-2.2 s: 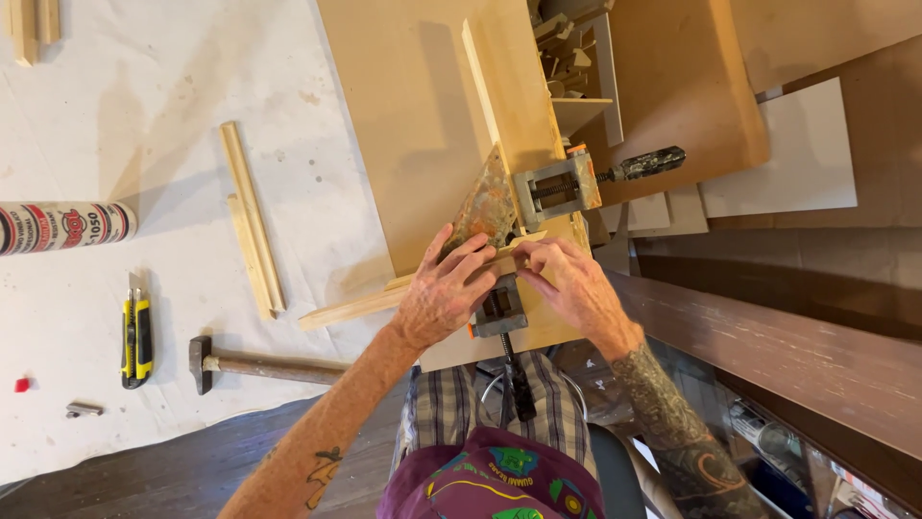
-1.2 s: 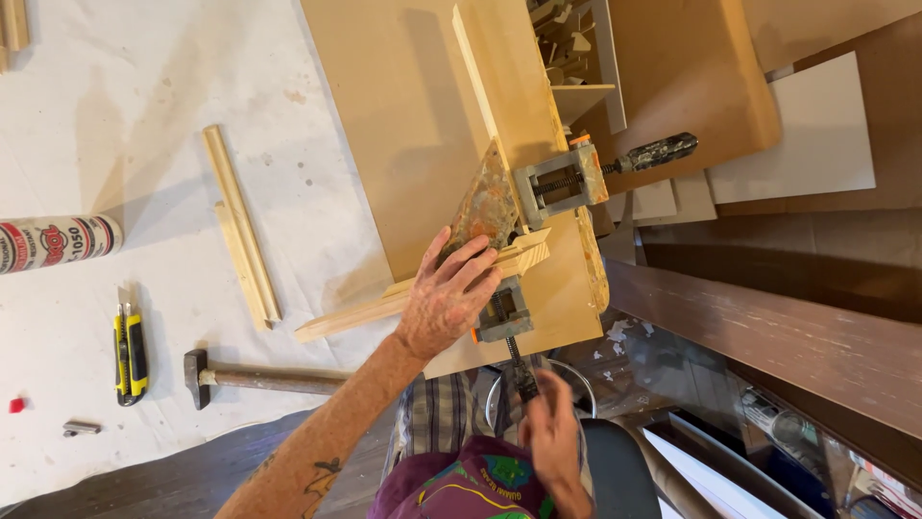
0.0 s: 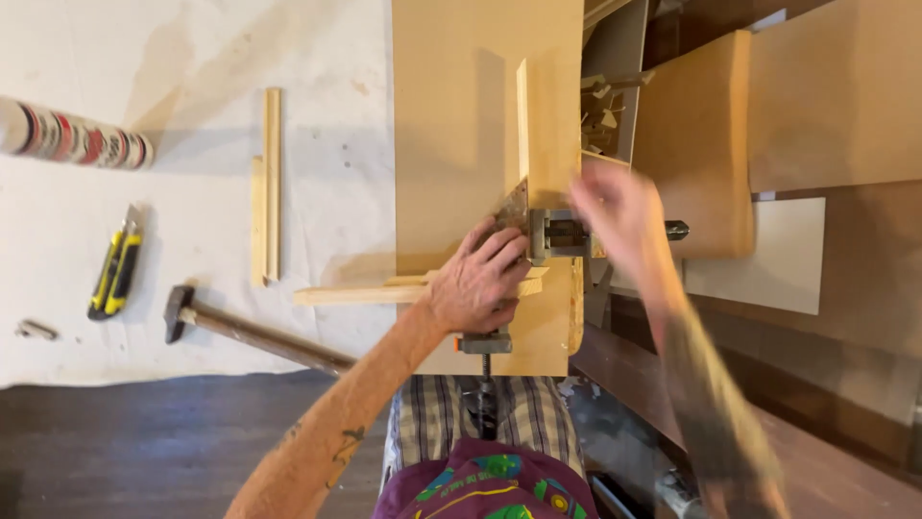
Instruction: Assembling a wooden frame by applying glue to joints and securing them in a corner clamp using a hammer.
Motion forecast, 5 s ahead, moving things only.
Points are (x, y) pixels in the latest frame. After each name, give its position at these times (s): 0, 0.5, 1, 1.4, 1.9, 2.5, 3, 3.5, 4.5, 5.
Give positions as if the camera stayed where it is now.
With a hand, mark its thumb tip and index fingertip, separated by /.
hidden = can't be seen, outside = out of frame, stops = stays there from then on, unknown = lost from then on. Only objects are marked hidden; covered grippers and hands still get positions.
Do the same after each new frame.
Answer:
long mitered wooden frame strip: (411, 293) (417, 290) (422, 291) (424, 289) (423, 290) (425, 291) (426, 292) (429, 295) (355, 299) (336, 292)
shorter mitered wooden frame strip: (523, 144) (526, 158) stops
black clamp screw handle: (673, 231) (673, 231) (673, 231) (659, 228) (663, 228) (655, 230) (645, 227) (640, 220) (664, 231) (664, 231)
left hand: (515, 301)/(524, 267) (510, 299)/(526, 267) (516, 302)/(527, 276) (521, 295)/(533, 265) (520, 294)/(532, 265) (534, 292)/(532, 265) (540, 289)/(536, 263) (543, 288)/(535, 264) (528, 289)/(527, 271) (525, 288)/(525, 266)
right hand: (565, 184)/(570, 190) (526, 147)/(543, 132) (529, 157)/(542, 141) (664, 249)/(660, 224) (644, 248)/(658, 205) (642, 223)/(643, 217) (619, 252)/(636, 240) (626, 234)/(649, 231) (502, 392)/(475, 400) (493, 376)/(527, 360)

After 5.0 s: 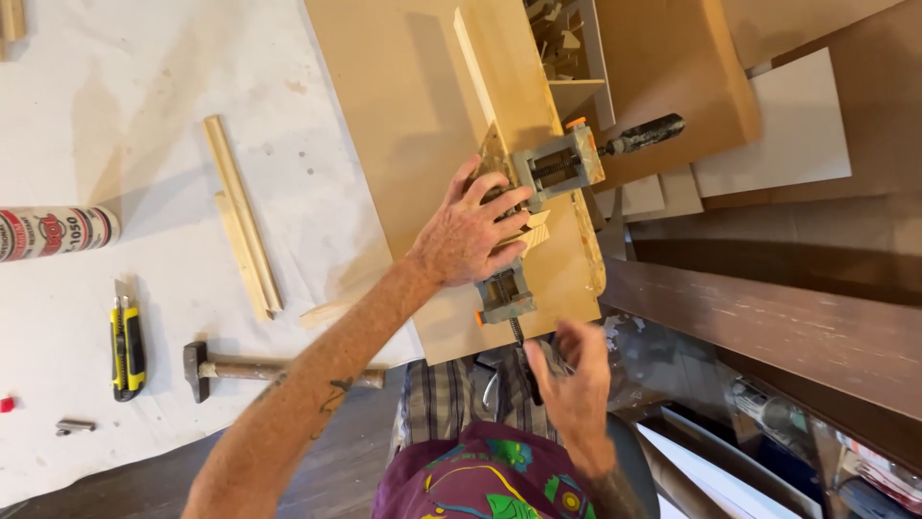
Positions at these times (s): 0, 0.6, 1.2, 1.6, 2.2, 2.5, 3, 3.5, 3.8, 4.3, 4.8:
long mitered wooden frame strip: (334, 307) (436, 276) (433, 275) (438, 273) (438, 269) (439, 269) (439, 268) (440, 268) (462, 261) (523, 232) (519, 236)
left hand: (527, 243)/(519, 220) (419, 270)/(429, 258) (424, 267)/(427, 255) (424, 266)/(423, 255) (420, 267)/(419, 257) (422, 265)/(419, 255) (421, 265)/(418, 254) (424, 265)/(419, 253) (460, 242)/(486, 228) (507, 247)/(534, 228) (498, 250)/(531, 231)
right hand: (521, 342)/(552, 316) (502, 277)/(534, 239) (505, 274)/(522, 244) (508, 273)/(523, 243) (507, 275)/(519, 244) (508, 276)/(518, 245) (508, 275)/(517, 245) (509, 275)/(519, 245) (507, 276)/(518, 246) (510, 274)/(520, 248) (521, 299)/(543, 268)

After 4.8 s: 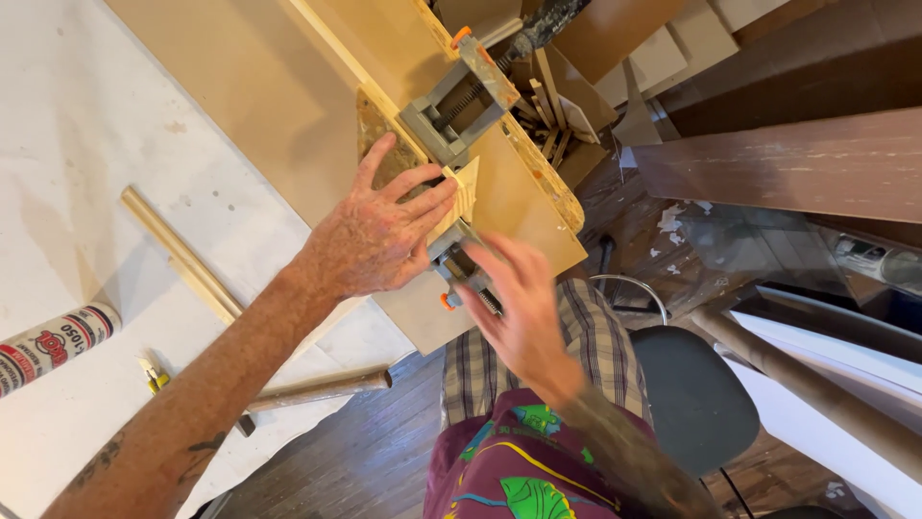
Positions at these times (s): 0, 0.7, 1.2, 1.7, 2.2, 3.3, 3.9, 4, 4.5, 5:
long mitered wooden frame strip: (458, 199) (452, 207) (456, 205) (469, 191) (375, 275) stops
left hand: (415, 236)/(447, 200) (425, 227)/(446, 200) (428, 223)/(442, 199) (433, 217)/(452, 200) (437, 280)/(424, 252) (468, 341)/(426, 326) (422, 353)/(424, 325) (419, 391)/(430, 353) (465, 456)/(453, 446) (236, 501)/(241, 488)
right hand: (457, 283)/(463, 244) (533, 342)/(519, 321) (490, 320)/(509, 342) (490, 340)/(514, 352) (517, 314)/(519, 302) (572, 187)/(589, 144) (682, 208)/(662, 210) (683, 209)/(661, 203) (483, 456)/(469, 448) (440, 441)/(472, 455)

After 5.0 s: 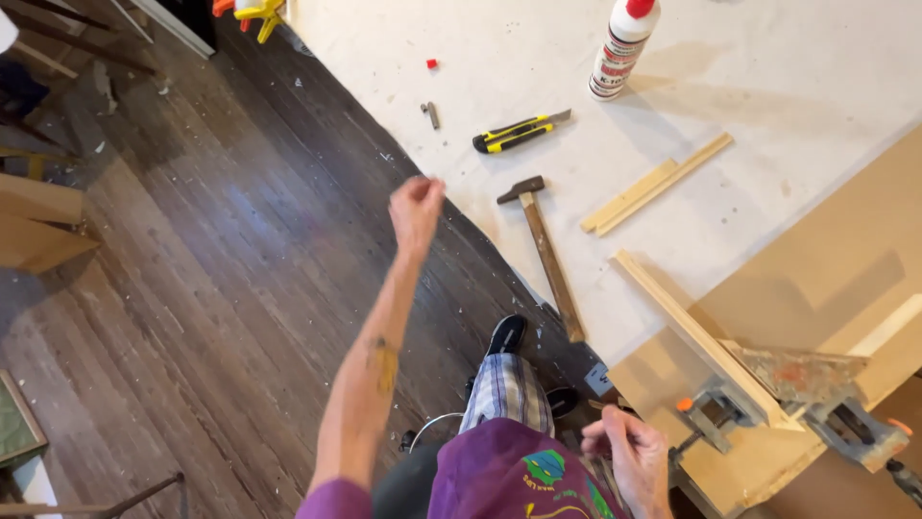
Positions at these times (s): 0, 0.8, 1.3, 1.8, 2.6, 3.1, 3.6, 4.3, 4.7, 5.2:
hammer with wooden handle: (545, 249) (545, 249) (545, 249) (545, 249) (545, 249) (545, 249) (545, 249) (540, 244) (535, 226) (917, 463)
small clump of metal nails: (425, 108) (552, 297) (625, 351) (626, 364) (627, 362) (600, 317) (614, 305) stops
single small nail: hidden hidden hidden hidden hidden (666, 373) (632, 359) (556, 300) (569, 307) (806, 420)
left hand: (439, 184)/(440, 183) (556, 307)/(570, 289) (620, 363)/(626, 348) (622, 371)/(625, 355) (616, 372)/(626, 356) (600, 329)/(612, 319) (609, 338)/(626, 325) (556, 306)/(558, 303) (561, 303)/(562, 311) (800, 424)/(797, 424)
right hand: (606, 414)/(582, 437) (592, 337)/(600, 322) (624, 359)/(631, 348) (632, 368)/(635, 358) (626, 365)/(634, 357) (673, 378)/(666, 379) (633, 367)/(637, 361) (577, 297)/(576, 286) (560, 272)/(565, 270) (830, 465)/(853, 481)

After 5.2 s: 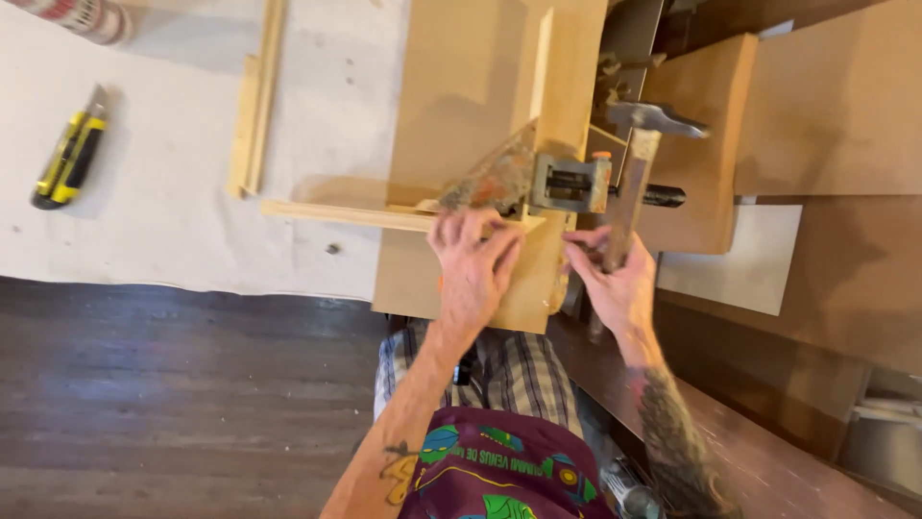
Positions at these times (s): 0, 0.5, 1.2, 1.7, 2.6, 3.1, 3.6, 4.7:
hammer with wooden handle: (634, 180) (552, 159) (539, 168) (535, 171) (596, 277) (580, 270) (579, 260) (613, 268)
left hand: (520, 236)/(518, 238) (518, 214)/(516, 218) (517, 218)/(513, 222) (516, 217)/(512, 223) (515, 215)/(510, 226) (518, 217)/(513, 227) (517, 218)/(513, 227) (521, 242)/(493, 166)
right hand: (564, 248)/(586, 247) (534, 217)/(554, 213) (532, 214)/(549, 214) (531, 214)/(548, 213) (609, 328)/(611, 304) (598, 323)/(596, 288) (597, 319)/(598, 278) (639, 355)/(627, 331)

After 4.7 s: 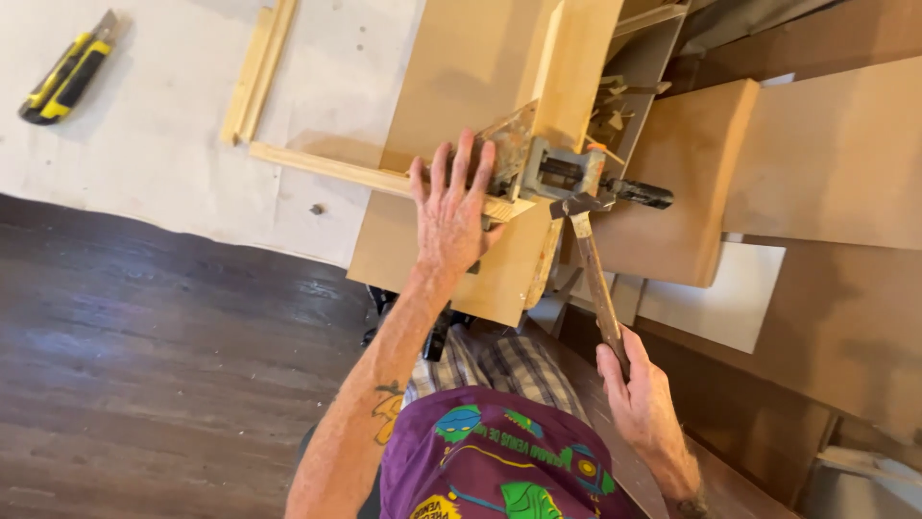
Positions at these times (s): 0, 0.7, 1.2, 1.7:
hammer with wooden handle: (592, 262) (554, 251) (606, 245) (558, 245)
right hand: (605, 351)/(598, 328) (571, 326)/(572, 302) (602, 330)/(602, 304) (581, 318)/(582, 300)

